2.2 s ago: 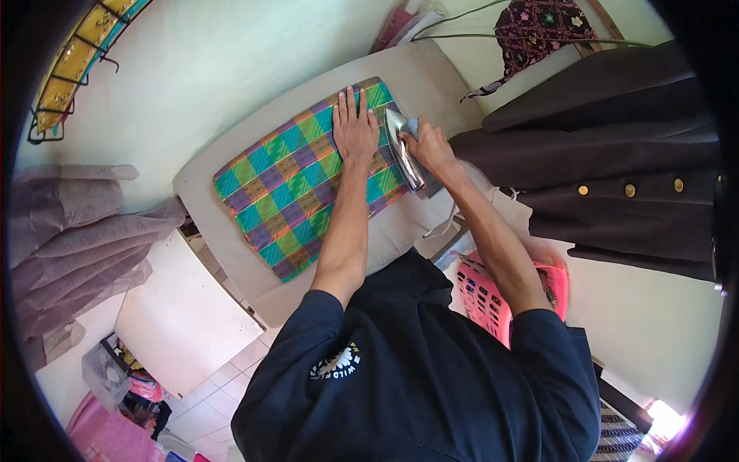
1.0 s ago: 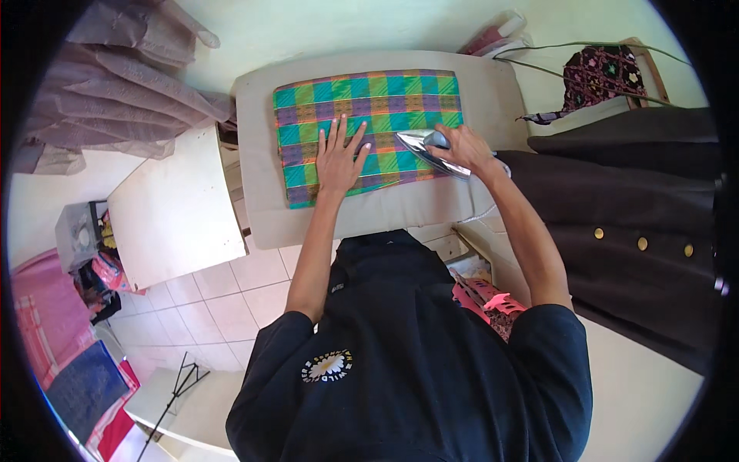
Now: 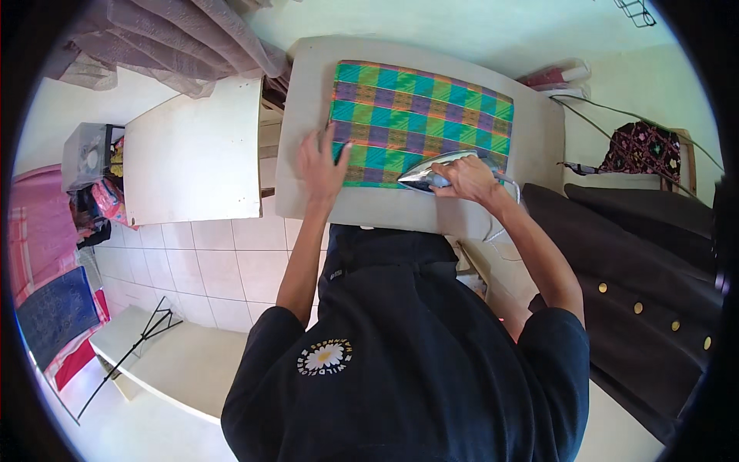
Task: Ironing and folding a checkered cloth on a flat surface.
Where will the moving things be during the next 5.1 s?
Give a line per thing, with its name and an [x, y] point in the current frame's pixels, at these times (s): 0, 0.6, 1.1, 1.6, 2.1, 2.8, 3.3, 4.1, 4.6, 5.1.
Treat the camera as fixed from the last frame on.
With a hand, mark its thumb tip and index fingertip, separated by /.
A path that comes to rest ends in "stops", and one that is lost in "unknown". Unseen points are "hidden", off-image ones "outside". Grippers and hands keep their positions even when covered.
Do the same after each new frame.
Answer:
silver and blue clothes iron: [446, 172] [414, 173] [392, 175] [390, 174] [372, 173] [431, 174] [426, 162] [384, 151] stops
left hand: [352, 147]/[337, 128] [340, 170]/[330, 160] [336, 171]/[333, 159] [336, 169]/[335, 160] [337, 156]/[328, 154] [336, 152]/[322, 131] [349, 153]/[332, 127] [344, 162]/[317, 142] [340, 165]/[316, 145] [338, 148]/[314, 126]
right hand: [436, 189]/[440, 169] [403, 193]/[410, 172] [380, 194]/[386, 174] [378, 194]/[383, 173] [360, 196]/[364, 175] [418, 189]/[424, 171] [416, 172]/[427, 154] [371, 161]/[379, 145] [369, 161]/[379, 143] [365, 157]/[375, 141]

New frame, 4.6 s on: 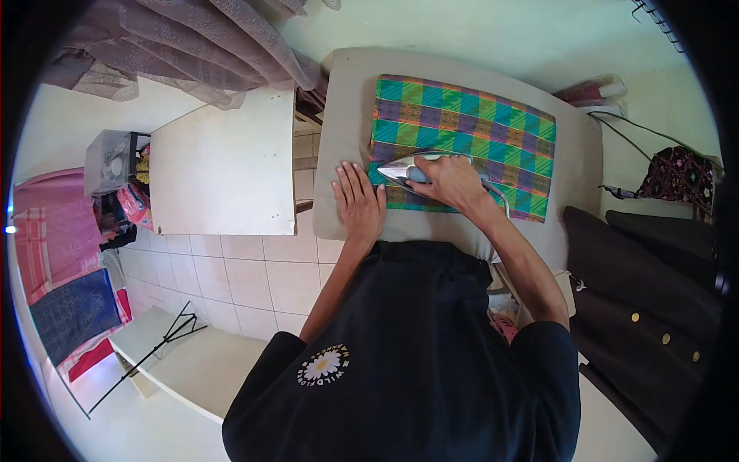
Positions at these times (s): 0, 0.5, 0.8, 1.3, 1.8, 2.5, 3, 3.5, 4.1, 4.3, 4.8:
silver and blue clothes iron: [426, 172] [425, 168] [424, 168] [420, 169] [499, 190] [493, 182] [415, 151] [411, 143] [404, 157] stops
left hand: [381, 185]/[355, 164] [380, 169]/[354, 144] [380, 169]/[353, 147] [387, 176]/[373, 147] [392, 172]/[374, 144] [390, 151]/[373, 137] [377, 147]/[371, 136] [373, 137]/[370, 133] [379, 161]/[364, 136] [372, 166]/[357, 139] [388, 149]/[360, 122]
right hand: [412, 184]/[422, 165] [408, 179]/[418, 162] [407, 181]/[416, 162] [397, 183]/[408, 164] [491, 196]/[503, 181] [488, 181]/[499, 168] [402, 142]/[419, 128] [397, 135]/[416, 125] [385, 144]/[406, 135] [379, 151]/[397, 136] [386, 150]/[399, 133]

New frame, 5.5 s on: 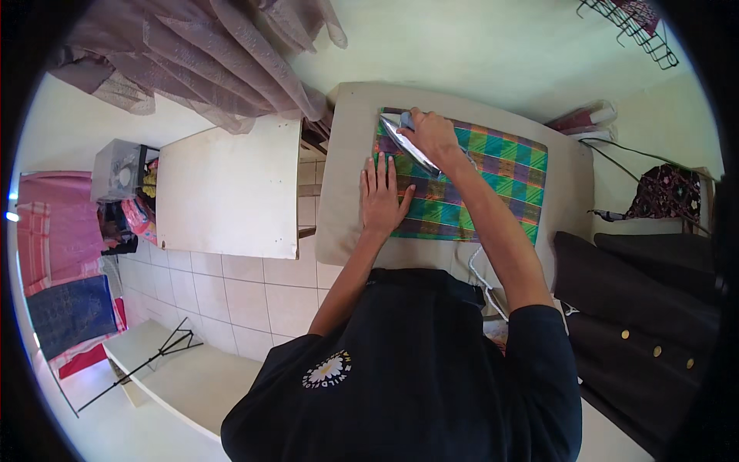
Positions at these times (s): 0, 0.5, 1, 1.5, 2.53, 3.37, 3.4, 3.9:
silver and blue clothes iron: [415, 139] [421, 145] [417, 137] [421, 144] [438, 161] [451, 156] stops
left hand: [411, 186]/[388, 157] [402, 123]/[385, 106] [401, 125]/[386, 110] [408, 132]/[395, 112] [423, 137]/[414, 115] [429, 139]/[424, 116] [429, 139]/[424, 116] [434, 131]/[441, 123]
right hand: [398, 130]/[416, 117] [406, 126]/[412, 119] [404, 119]/[416, 113] [407, 122]/[421, 118] [425, 138]/[445, 137] [445, 134]/[461, 134] stops

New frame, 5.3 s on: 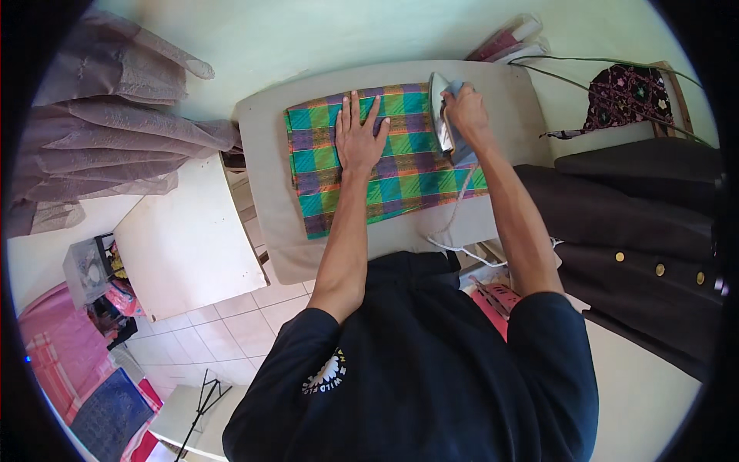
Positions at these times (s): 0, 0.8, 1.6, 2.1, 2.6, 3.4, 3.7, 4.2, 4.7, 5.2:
silver and blue clothes iron: [451, 117] [472, 136] [466, 169] [439, 176] [411, 178] [356, 199] [349, 201] [345, 201] [347, 208] [393, 200]
left hand: [386, 120]/[377, 97] [385, 122]/[375, 98] [360, 166]/[352, 142] [357, 164]/[348, 141] [320, 182]/[298, 161] [306, 214]/[300, 215] [298, 216]/[298, 216] [306, 223]/[301, 216] [295, 206]/[299, 201] [342, 210]/[323, 181]
right hand: [443, 93]/[461, 94] [467, 114]/[484, 113] [458, 170]/[468, 157] [432, 189]/[435, 169] [403, 197]/[401, 174] [345, 224]/[341, 202] [337, 225]/[339, 205] [330, 217]/[331, 193] [339, 234]/[335, 218] [384, 225]/[386, 205]

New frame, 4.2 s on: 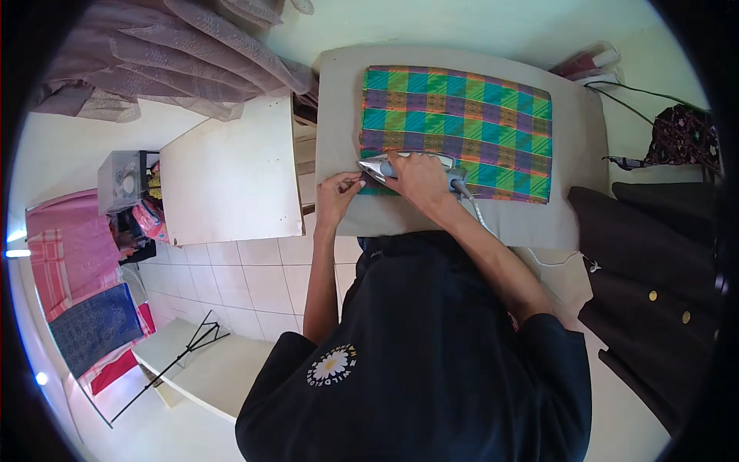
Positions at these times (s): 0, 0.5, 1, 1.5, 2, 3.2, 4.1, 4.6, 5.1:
silver and blue clothes iron: [405, 171] [405, 179] [452, 183] [536, 165] [562, 148] [565, 154] [564, 148] [571, 138] [432, 115]
left hand: [361, 183]/[358, 175] [357, 159]/[361, 158] [400, 178]/[390, 145] [409, 189]/[391, 144] [422, 197]/[435, 183] [401, 199]/[403, 187] [464, 151]/[465, 117] [493, 150]/[498, 122] [408, 94]/[404, 75]
right hand: [388, 180]/[395, 158] [392, 199]/[393, 183] [439, 203]/[445, 184] [536, 156]/[549, 156] [563, 133]/[579, 132] [539, 178]/[544, 181] [568, 129]/[582, 134] [572, 118]/[579, 130] [422, 88]/[437, 91]

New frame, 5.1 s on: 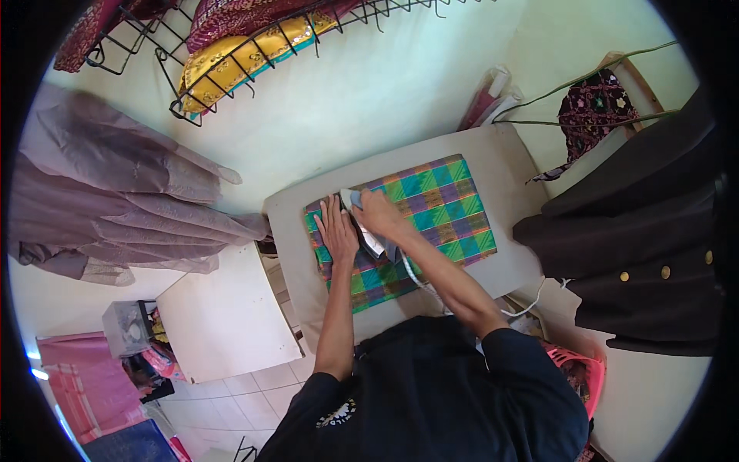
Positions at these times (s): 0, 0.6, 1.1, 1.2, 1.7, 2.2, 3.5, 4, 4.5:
silver and blue clothes iron: [369, 223] [385, 213] [456, 184] [454, 185] [393, 194] [342, 205] [405, 200] [353, 217] [353, 248]
left hand: [344, 213]/[335, 196] [359, 210]/[347, 191] [361, 209]/[346, 191] [359, 211]/[345, 193] [332, 230]/[314, 218] [332, 232]/[313, 221] [328, 239]/[309, 229] [334, 260]/[325, 256] [330, 264]/[324, 260]
right hand: [351, 206]/[366, 201] [369, 199]/[384, 190] [445, 163]/[458, 160] [445, 164]/[457, 161] [383, 195]/[386, 177] [322, 204]/[330, 187] [397, 207]/[397, 187] [337, 221]/[342, 202] [333, 247]/[350, 231]

